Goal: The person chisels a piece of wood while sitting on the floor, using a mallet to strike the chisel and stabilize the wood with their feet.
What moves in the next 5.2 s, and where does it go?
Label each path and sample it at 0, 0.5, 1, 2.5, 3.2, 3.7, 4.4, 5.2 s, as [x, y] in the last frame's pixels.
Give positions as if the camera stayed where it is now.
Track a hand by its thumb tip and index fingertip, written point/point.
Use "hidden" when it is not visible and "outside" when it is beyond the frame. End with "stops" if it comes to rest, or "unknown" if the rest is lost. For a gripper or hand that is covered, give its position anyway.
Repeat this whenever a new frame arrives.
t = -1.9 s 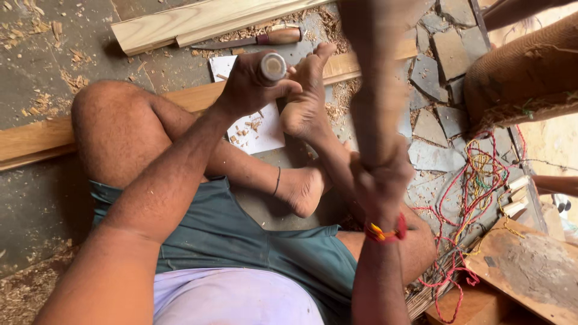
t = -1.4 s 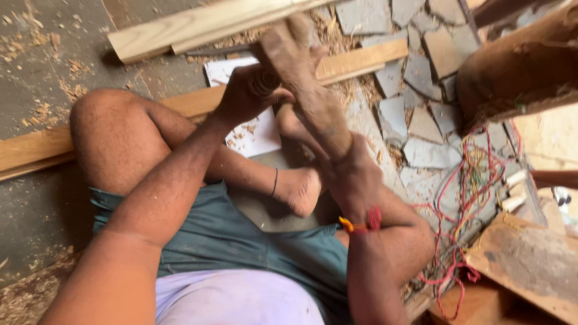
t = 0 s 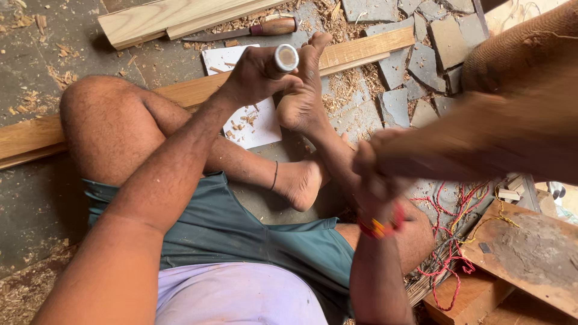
wide chisel with metal-capped wooden handle: [282, 61] [213, 20] [300, 82] [329, 114] [280, 49] [262, 24] [266, 30] [284, 34]
wooden club mallet: [483, 140] [368, 121] [366, 123] [366, 123] [366, 123] [362, 124] [359, 125] [394, 73]
long golden-brown grooved wooden plank: [188, 94] [188, 94] [188, 94] [219, 87] [296, 29] stops
left hand: [298, 86]/[292, 72] outside [318, 90]/[330, 79] [236, 90]/[244, 70] [293, 28]/[302, 11] [295, 37]/[291, 23] [301, 45]/[293, 20] [313, 49]/[299, 30]
right hand: [348, 147]/[371, 133] [344, 162]/[348, 150] [310, 148]/[337, 120] [310, 155]/[313, 158] [294, 123]/[305, 103] [349, 136]/[380, 122] [347, 138]/[377, 121] [367, 107]/[404, 74]

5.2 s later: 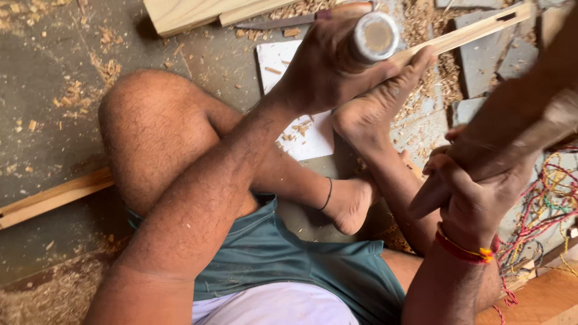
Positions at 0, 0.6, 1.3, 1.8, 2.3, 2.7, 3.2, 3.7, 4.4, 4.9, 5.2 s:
wide chisel with metal-capped wooden handle: [367, 45] [353, 58] [348, 75] [357, 73] [342, 81] [326, 34] [337, 45] [337, 28] [333, 37] [333, 56] [340, 57]
wooden club mallet: [506, 122] outside [504, 41] outside [404, 60] [465, 70] [445, 78] [437, 82] [469, 69] [402, 37] [384, 45]
left hand: [400, 71]/[390, 45] [383, 85]/[366, 71] [373, 97]/[364, 87] [373, 101]/[362, 90] [380, 98]/[369, 77] [367, 34]/[353, 20] [378, 55]/[365, 35] [380, 37]/[365, 17] [376, 53]/[365, 18] [383, 60]/[372, 36] [384, 69]/[366, 32]
right hand: [453, 155]/[516, 119] [542, 70]/outside [508, 87]/[533, 55] [528, 100]/[544, 86] [461, 103]/[484, 61] [427, 133]/[497, 89] [407, 143]/[465, 102] [407, 146]/[461, 104] [419, 140]/[486, 100] [482, 77]/[521, 0] [441, 70]/[426, 15]

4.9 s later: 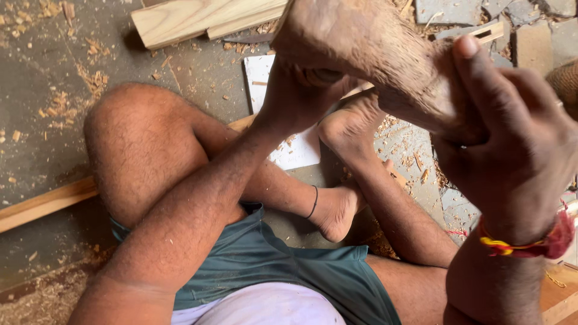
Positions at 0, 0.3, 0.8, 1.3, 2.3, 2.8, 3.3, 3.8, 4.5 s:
wide chisel with metal-capped wooden handle: [318, 77] [325, 77] [336, 78] [357, 134] [403, 125] [437, 126] [399, 117] [367, 101] [324, 90]
wooden club mallet: [384, 63] [366, 68] [446, 32] [466, 120] [440, 134] stops
long golden-brown grooved wooden plank: [241, 125] [241, 125] [241, 125] [241, 125] [242, 92] [264, 51] [289, 57] [247, 138] [247, 138]
left hand: [366, 82]/[355, 58] [367, 91]/[350, 54] [365, 97]/[356, 77] [354, 141]/[350, 140] [272, 97]/[273, 83] [281, 67]/[272, 45] [273, 68]/[279, 41] [396, 93]/[405, 63] [344, 118]/[338, 100]
right hand: [459, 104]/[493, 39] [421, 95]/[406, 45] [495, 93]/[553, 23] [424, 159]/[478, 120] [395, 170]/[393, 170] [409, 181]/[410, 173] [394, 163]/[390, 158] [339, 150]/[335, 143] [444, 161]/[455, 143]

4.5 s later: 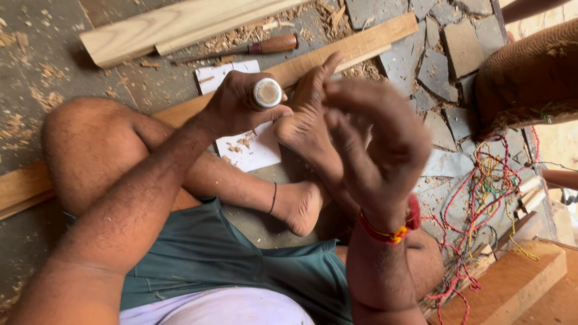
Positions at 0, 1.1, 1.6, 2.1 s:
wide chisel with metal-capped wooden handle: [264, 95] [259, 92] [266, 92] [238, 74]
left hand: [286, 117]/[278, 102] [279, 112]/[277, 101] [272, 96]/[272, 83] [274, 70]/[268, 67]
right hand: [334, 115]/[337, 98] [270, 75]/[285, 51] [203, 86]/[223, 59] [285, 56]/[295, 50]

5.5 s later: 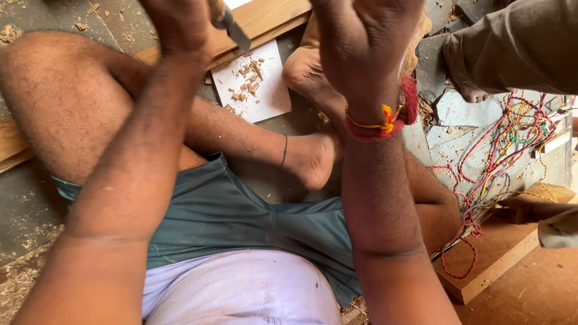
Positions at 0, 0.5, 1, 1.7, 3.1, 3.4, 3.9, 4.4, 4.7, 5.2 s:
wide chisel with metal-capped wooden handle: hidden [256, 14] [247, 14] [409, 86] [369, 84] [320, 65] [263, 11] [263, 2] [267, 12] [264, 12]
wooden club mallet: [414, 45] [414, 45] [414, 45] [414, 45] [414, 45] [414, 45] [392, 68] [405, 57] [523, 71] [533, 57]
long golden-brown grooved wooden plank: [149, 57] [149, 57] [149, 57] [185, 42] [180, 62] [163, 52] stops

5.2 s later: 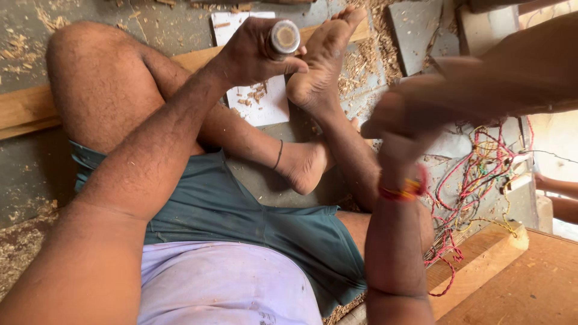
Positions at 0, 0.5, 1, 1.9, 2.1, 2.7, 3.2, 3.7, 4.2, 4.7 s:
wide chisel with metal-capped wooden handle: [281, 41] [290, 44] [308, 40] [285, 40] [276, 29] [270, 41] [299, 33] [297, 42] [309, 28] [297, 26]
wooden club mallet: [488, 86] [522, 135] [350, 59] [512, 139] [527, 187] [364, 34] [551, 198] [381, 69] [532, 175] [434, 69]
left hand: [303, 75]/[299, 54] [310, 76]/[305, 59] [314, 71]/[313, 42] [304, 65]/[295, 55] [302, 60]/[296, 44] [295, 70]/[288, 51] [319, 66]/[308, 47] [315, 71]/[307, 46] [328, 59]/[320, 42] [324, 57]/[304, 26]
right hand: [320, 81]/[365, 42] [359, 124]/[405, 98] [336, 113]/[357, 93] [415, 140]/[447, 128] [315, 86]/[366, 43] [370, 115]/[384, 105] [312, 77]/[349, 33] [372, 130]/[386, 125] [301, 53]/[337, 12] [374, 141]/[393, 133]

